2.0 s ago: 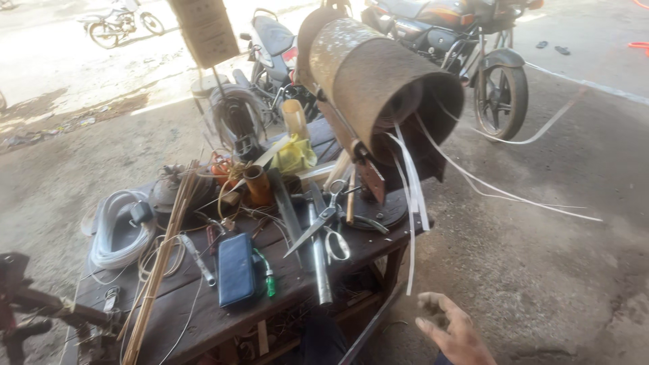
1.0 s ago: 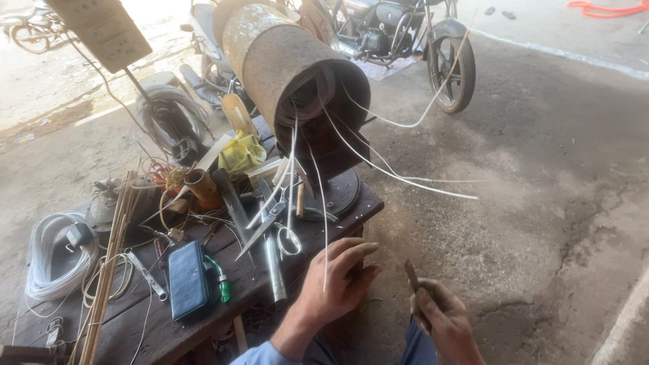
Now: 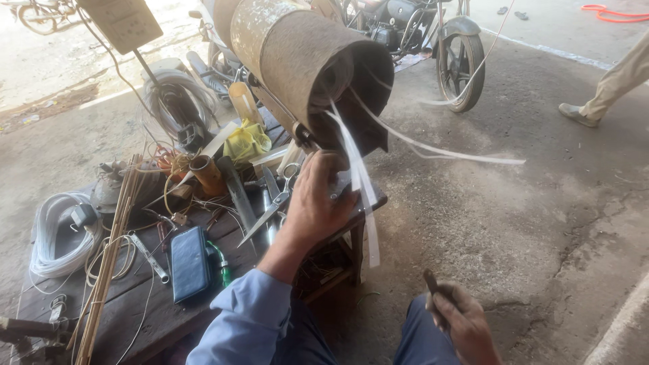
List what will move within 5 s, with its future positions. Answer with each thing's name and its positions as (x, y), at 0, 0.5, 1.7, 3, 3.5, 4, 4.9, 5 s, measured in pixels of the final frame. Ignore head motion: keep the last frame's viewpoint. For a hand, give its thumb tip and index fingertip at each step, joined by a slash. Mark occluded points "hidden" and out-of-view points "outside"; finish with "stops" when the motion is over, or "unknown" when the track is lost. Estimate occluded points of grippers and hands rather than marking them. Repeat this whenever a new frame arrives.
flat metal blade tool with dark handle: (438, 302) (451, 274) (405, 222) (436, 186) (487, 209) (372, 227) (407, 224) (397, 212)
thin white insulated copper lead wire: (365, 208) (379, 207) (365, 201) (361, 191) (367, 197) (364, 203) (361, 187) (361, 186)
left hand: (354, 186)/(344, 161) (376, 206)/(379, 195) (359, 207)/(365, 198) (354, 193)/(359, 191) (359, 197)/(361, 196) (359, 203)/(361, 195) (355, 188)/(357, 190) (354, 187)/(358, 188)
right hand: (439, 298)/(430, 296) (441, 263)/(433, 244) (370, 222)/(383, 188) (374, 220)/(367, 195) (406, 239)/(389, 231) (367, 214)/(381, 185) (384, 227)/(388, 197) (372, 216)/(379, 189)

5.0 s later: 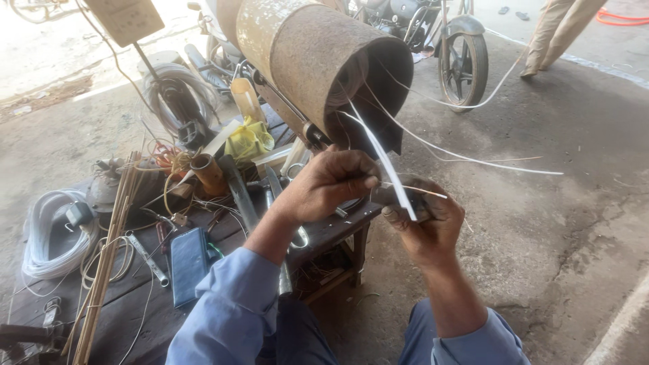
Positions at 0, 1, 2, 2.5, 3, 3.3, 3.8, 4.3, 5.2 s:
flat metal blade tool with dark handle: (416, 208) (414, 221) (403, 214) (463, 225) (481, 148) (507, 165) (425, 228) (460, 280) (468, 242)
thin white insulated copper lead wire: (377, 182) (378, 194) (378, 198) (375, 204) stops
left hand: (373, 183)/(376, 183) (375, 196)/(378, 189) (372, 199)/(376, 191) (371, 202)/(376, 199) (369, 201)/(376, 195) (372, 204)/(377, 198) (374, 205)/(377, 200) (369, 209)/(371, 203) (369, 208)/(371, 201)
right hand: (391, 212)/(397, 185) (394, 218)/(395, 202) (378, 205)/(395, 170) (440, 240)/(457, 206) (383, 193)/(403, 198) (401, 233)/(432, 222) (392, 235)/(410, 222) (426, 255)/(430, 251) (420, 261)/(432, 255)

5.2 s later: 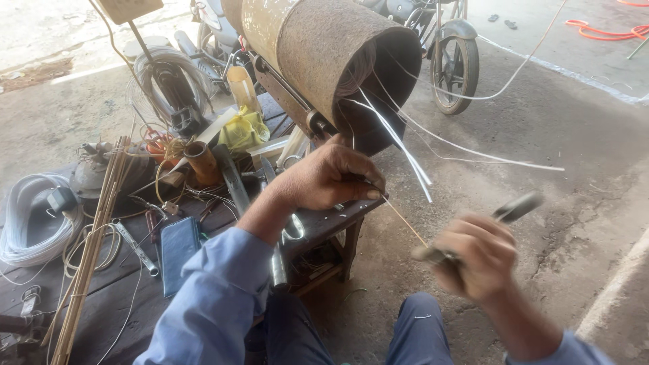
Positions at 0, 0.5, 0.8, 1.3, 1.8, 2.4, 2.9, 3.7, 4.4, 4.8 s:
flat metal blade tool with dark handle: (477, 233) (387, 248) (422, 255) (450, 221) (416, 196) (416, 216) (439, 248) (500, 236) (447, 201) (413, 173)
thin white insulated copper lead wire: (382, 195) (383, 194) (371, 186) (376, 174) (379, 180) (385, 183) (383, 184) (383, 185) (364, 163) (363, 163)
left hand: (377, 197)/(380, 190) (376, 196)/(385, 189) (370, 194)/(379, 191) (372, 175)/(374, 177) (375, 185)/(380, 181) (380, 186)/(385, 177) (378, 188)/(381, 182) (377, 190)/(378, 184) (360, 161)/(363, 166) (353, 163)/(360, 168)
right hand: (428, 251)/(439, 246) (401, 206)/(394, 183) (451, 210)/(439, 188) (435, 223)/(427, 203) (398, 202)/(398, 186) (398, 211)/(397, 193) (461, 220)/(460, 198) (514, 230)/(531, 193) (408, 212)/(412, 181) (371, 188)/(375, 166)

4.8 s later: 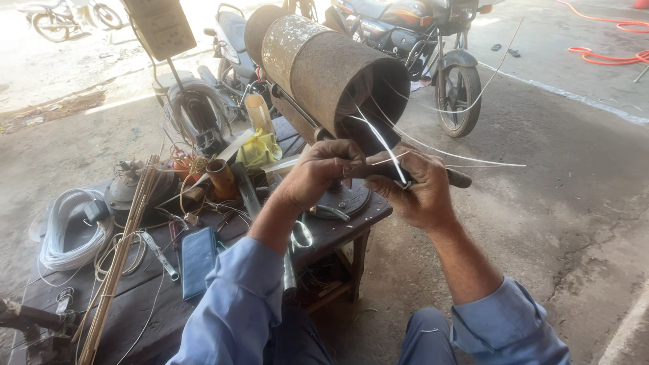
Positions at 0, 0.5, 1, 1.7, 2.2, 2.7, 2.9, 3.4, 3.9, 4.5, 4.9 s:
flat metal blade tool with dark handle: (406, 172) (459, 198) (412, 217) (440, 208) (405, 247) (476, 237) (467, 232) (420, 173) (428, 174) (415, 180) (492, 180)
thin white insulated copper lead wire: (361, 165) (374, 169) (380, 169) (379, 181) (381, 190) (376, 185) (367, 177) (352, 165) (369, 174) (360, 167) (363, 169)
left hand: (352, 166)/(359, 170) (368, 171)/(370, 174) (378, 173)/(378, 172) (373, 182)/(373, 181) (373, 190)/(378, 185) (369, 184)/(373, 184) (363, 179)/(368, 178) (342, 164)/(348, 166) (356, 171)/(363, 175) (355, 160)/(361, 169) (356, 167)/(361, 170)
right hand: (368, 186)/(371, 167) (444, 202)/(449, 180) (392, 220)/(402, 199) (418, 202)/(413, 193) (405, 207)/(403, 190) (482, 219)/(486, 191) (478, 233)/(463, 211) (366, 195)/(364, 166) (385, 193)/(383, 180) (375, 191)/(376, 164) (463, 186)/(461, 172)

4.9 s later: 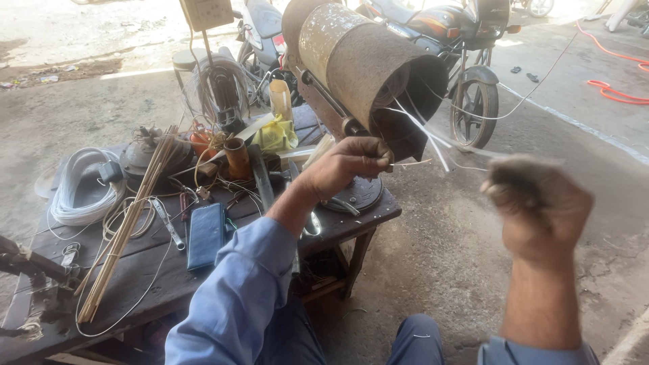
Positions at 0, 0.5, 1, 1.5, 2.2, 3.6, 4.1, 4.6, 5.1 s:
flat metal blade tool with dark handle: (517, 188) (434, 260) (436, 237) (491, 296) (449, 304) (381, 331) (423, 296) (443, 217) (464, 193)
thin white insulated copper lead wire: (390, 164) (407, 194) (416, 202) (365, 166) (332, 167) (322, 174) (366, 181) (403, 184) (411, 201)
left hand: (384, 162)/(388, 165) (405, 191)/(407, 186) (411, 198)/(413, 192) (358, 188)/(361, 180) (290, 184)/(295, 179) (304, 187)/(305, 182) (379, 219)/(382, 203) (409, 209)/(418, 199) (406, 197)/(413, 192)
right hand: (489, 190)/(488, 177) (426, 224)/(435, 197) (426, 218)/(444, 196) (472, 284)/(484, 267) (428, 292)/(437, 279) (374, 312)/(373, 320) (428, 300)/(417, 295) (436, 234)/(450, 227) (423, 191)/(433, 196)

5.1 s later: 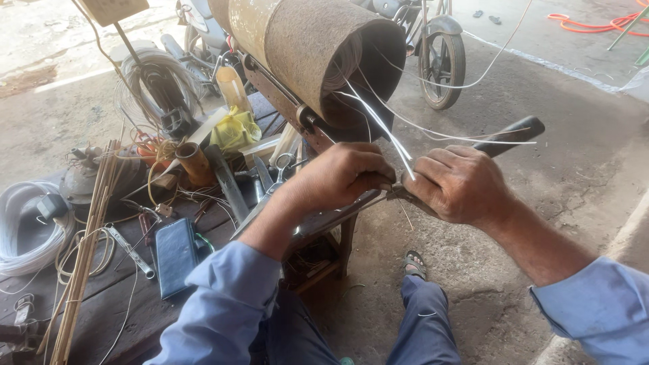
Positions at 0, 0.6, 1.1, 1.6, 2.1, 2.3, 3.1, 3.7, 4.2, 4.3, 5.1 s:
flat metal blade tool with dark handle: (446, 169) (443, 222) (425, 194) (482, 271) (446, 256) (410, 212) (405, 216) (574, 215) (408, 203) (425, 222) (403, 250)
thin white insulated copper lead wire: (391, 188) (384, 196) (387, 194) (392, 195) (381, 202) (387, 200) (369, 178) (378, 188) (390, 185) (392, 187) (377, 188)
left hand: (385, 184)/(392, 177) (378, 192)/(384, 186) (380, 189)/(384, 184) (385, 191)/(387, 189) (378, 203)/(383, 190) (385, 201)/(385, 184) (368, 178)/(370, 182) (377, 190)/(375, 184) (385, 187)/(386, 182) (388, 186)/(386, 182) (368, 191)/(372, 174)
right hand: (402, 174)/(414, 177) (414, 230)/(435, 226) (400, 197)/(426, 195) (454, 274)/(467, 268) (429, 269)/(430, 244) (394, 230)/(404, 197) (408, 226)/(402, 200) (513, 224)/(512, 214) (405, 197)/(402, 189) (428, 207)/(425, 199) (401, 255)/(399, 241)

